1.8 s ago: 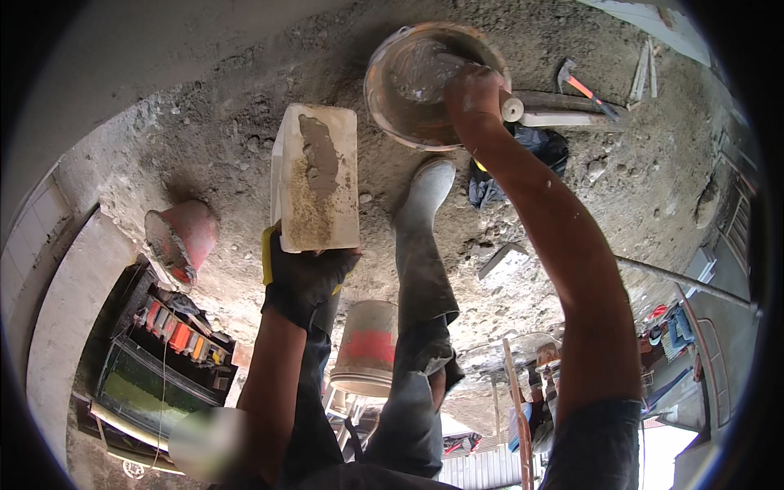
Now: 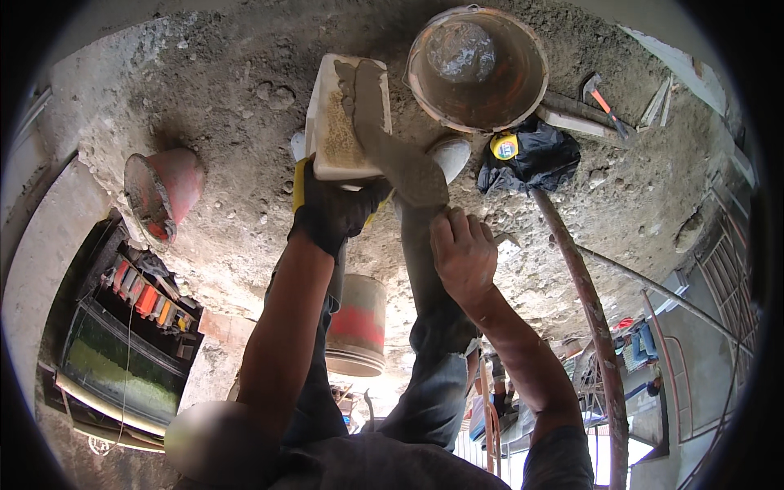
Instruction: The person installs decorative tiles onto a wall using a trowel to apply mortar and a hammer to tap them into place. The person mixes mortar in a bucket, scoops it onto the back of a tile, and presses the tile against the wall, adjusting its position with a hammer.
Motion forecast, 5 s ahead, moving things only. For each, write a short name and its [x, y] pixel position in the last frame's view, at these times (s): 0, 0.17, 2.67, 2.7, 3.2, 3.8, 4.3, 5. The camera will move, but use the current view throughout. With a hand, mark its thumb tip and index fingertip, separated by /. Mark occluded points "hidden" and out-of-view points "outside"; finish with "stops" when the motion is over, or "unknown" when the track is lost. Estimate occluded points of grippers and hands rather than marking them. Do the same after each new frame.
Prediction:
white decorative ventilation block: [348, 118] [350, 119] [343, 110] [343, 109] [357, 105] [362, 108] [362, 106] [345, 112]
steel trowel with wooden handle: [414, 176] [422, 212] [465, 95] [466, 96] [415, 151] [414, 167] [470, 176] [491, 92]
left hand: [325, 146]/[363, 137] [326, 148]/[363, 138] [383, 169]/[364, 138] [385, 169]/[366, 136] [340, 135]/[375, 123] [338, 134]/[374, 125] [389, 153]/[384, 132] [332, 137]/[353, 137]
right hand: [442, 233]/[442, 222] [452, 244]/[459, 235] [475, 116]/[468, 116] [478, 120]/[470, 119] [456, 205]/[458, 183] [456, 210]/[455, 196] [495, 210]/[498, 199] [506, 107]/[504, 90]

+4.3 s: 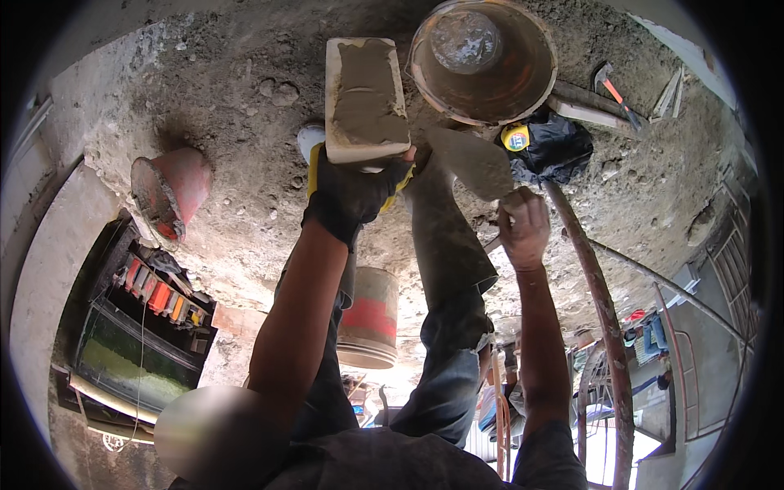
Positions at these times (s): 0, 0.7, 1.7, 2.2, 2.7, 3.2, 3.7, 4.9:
white decorative ventilation block: [366, 100] [350, 106] [362, 102] [361, 112] [345, 113] [341, 112] [333, 120] [324, 114]
steel trowel with wooden handle: [480, 169] [501, 81] [476, 75] [421, 95] [399, 174] [414, 157] [408, 142] [381, 100]
left hand: [395, 148]/[390, 126] [337, 132]/[359, 131] [381, 137]/[380, 125] [375, 154]/[378, 137] [348, 137]/[364, 127] [351, 145]/[375, 131] [377, 161]/[369, 136] [343, 148]/[350, 135]
right hand: [507, 203]/[509, 193] [516, 96]/[514, 79] [488, 95]/[486, 103] [444, 137]/[454, 119] [440, 215]/[442, 201] [447, 203]/[448, 188] [458, 180]/[450, 161] [421, 174]/[424, 158]

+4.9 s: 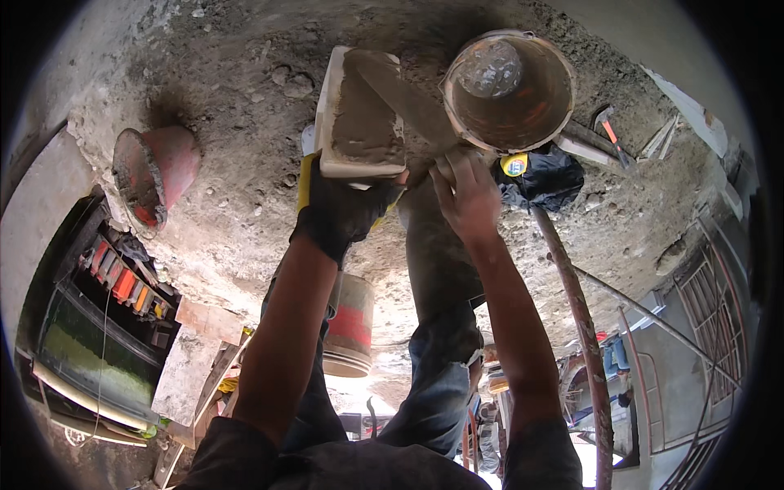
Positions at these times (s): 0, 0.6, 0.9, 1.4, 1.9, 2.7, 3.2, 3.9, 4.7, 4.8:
white decorative ventilation block: [361, 113] [353, 112] [359, 118] [365, 117] [368, 113] [374, 120] [372, 119] [372, 132] [373, 111] [368, 112]
steel trowel with wooden handle: [416, 110] [540, 128] [501, 106] [495, 117] [501, 107] [460, 116] [416, 180] [422, 112] [493, 192] [519, 134]
left hand: [379, 152]/[381, 140] [339, 146]/[364, 139] [338, 142]/[367, 140] [383, 164]/[373, 142] [376, 156]/[380, 138] [360, 148]/[394, 142] [346, 145]/[384, 138] [391, 152]/[396, 140] [357, 139]/[381, 132] [364, 147]/[379, 137]
right hand: [442, 190]/[450, 176] [534, 182]/[544, 162] [513, 132]/[514, 117] [511, 139]/[515, 130] [509, 143]/[505, 148] [471, 154]/[478, 140] [453, 235]/[455, 215] [474, 174]/[473, 155] [511, 234]/[516, 218] [530, 200]/[536, 184]

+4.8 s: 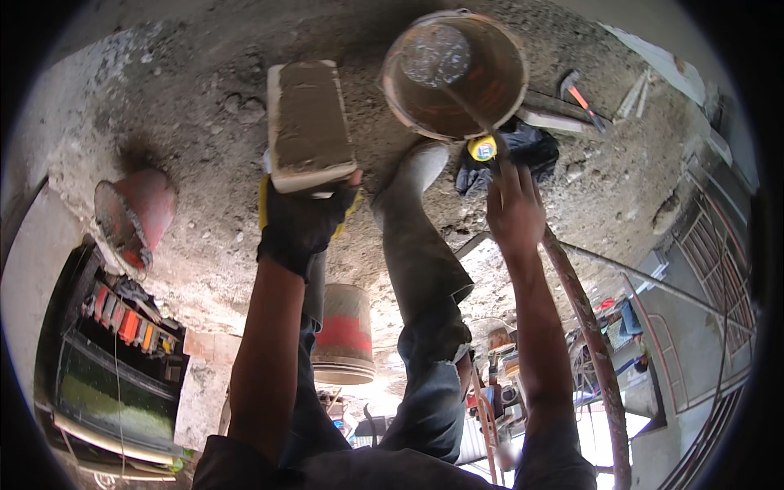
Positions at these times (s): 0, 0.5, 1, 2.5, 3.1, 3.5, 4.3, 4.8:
white decorative ventilation block: [310, 126] [312, 134] [310, 130] [260, 283] [271, 310] [276, 342] [275, 291] [271, 166]
steel trowel with wooden handle: [475, 118] [481, 79] [434, 89] hidden hidden hidden [506, 130] [481, 63]
left hand: [311, 162]/[327, 148] [286, 163]/[316, 155] [295, 162]/[316, 153] [310, 361]/[290, 324] [317, 395]/[296, 350] [334, 422]/[309, 373] [240, 332]/[288, 324] [249, 206]/[217, 174]
right hand: [498, 184]/[502, 166] [496, 117]/[493, 103] [449, 103]/[455, 103] unknown

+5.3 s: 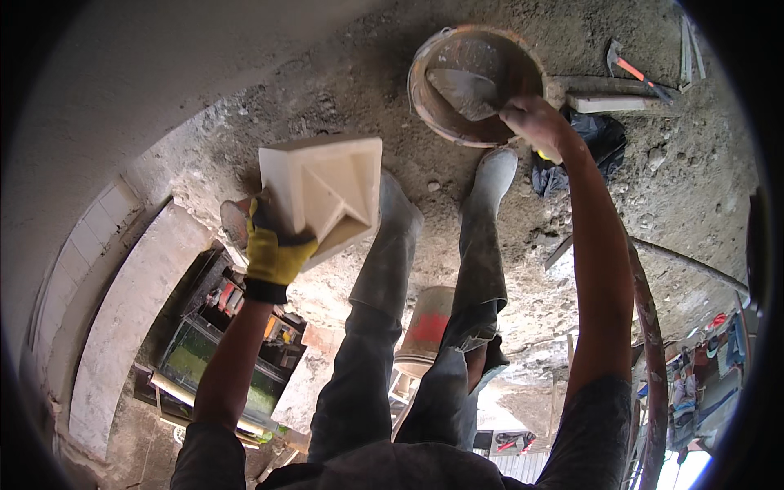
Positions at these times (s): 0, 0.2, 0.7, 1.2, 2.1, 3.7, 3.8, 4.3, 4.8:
white decorative ventilation block: [321, 200] [318, 205] [330, 233] [320, 226] [296, 215] [308, 219] [306, 216] [294, 246] hidden
steel trowel with wooden handle: [475, 98] [474, 126] [409, 271] [535, 232] [474, 104] [377, 206] [347, 271] [518, 76] outside
left hand: [312, 232]/[271, 194] [303, 262]/[265, 212] [300, 301]/[264, 240] [291, 300]/[247, 236] [278, 283]/[237, 230] [276, 296]/[238, 236] [271, 293]/[236, 238] [268, 330]/[214, 269] unknown
right hand: [504, 115]/[507, 121] [516, 170]/[513, 169] [446, 318]/[459, 313] [521, 252]/[532, 235] [476, 120]/[481, 118] [403, 298]/[415, 293] [400, 346]/[417, 341] [486, 156]/[519, 107] unknown

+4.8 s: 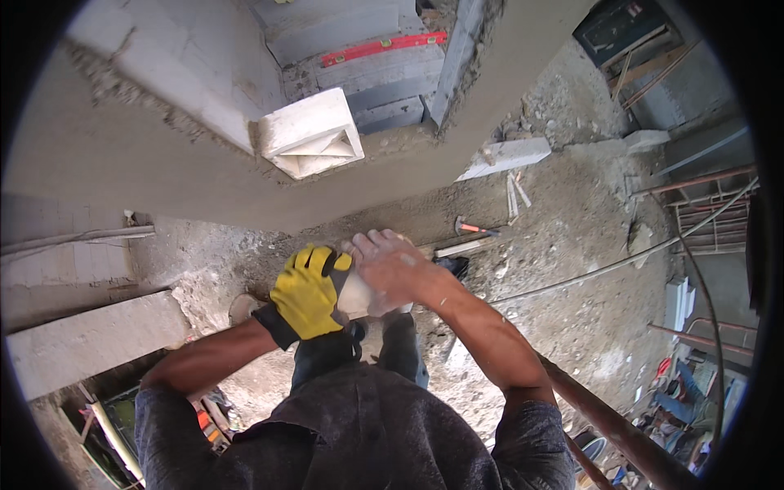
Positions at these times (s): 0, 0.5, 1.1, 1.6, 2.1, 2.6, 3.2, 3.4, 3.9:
white decorative ventilation block: [361, 289] [373, 175] [374, 22] [347, 20] [386, 23] [382, 42] [386, 60] [380, 65] [396, 80]
steel trowel with wooden handle: [366, 255] [297, 310] [297, 310] [297, 310] hidden hidden hidden hidden hidden
left hand: [339, 312]/[333, 261] [326, 162]/[331, 56] [182, 270]/[165, 228] [397, 98]/[391, 86] [390, 73]/[395, 73] [404, 82]/[408, 80] [403, 95]/[401, 99] [406, 102]/[406, 104] [405, 119]/[409, 113]
right hand: [374, 308]/[354, 245] [470, 158]/[403, 39] [394, 8]/outside [368, 10]/outside [395, 44]/[375, 6] [400, 47]/[365, 6] [402, 63]/[363, 20] [400, 67]/[362, 24] [408, 81]/[375, 42]

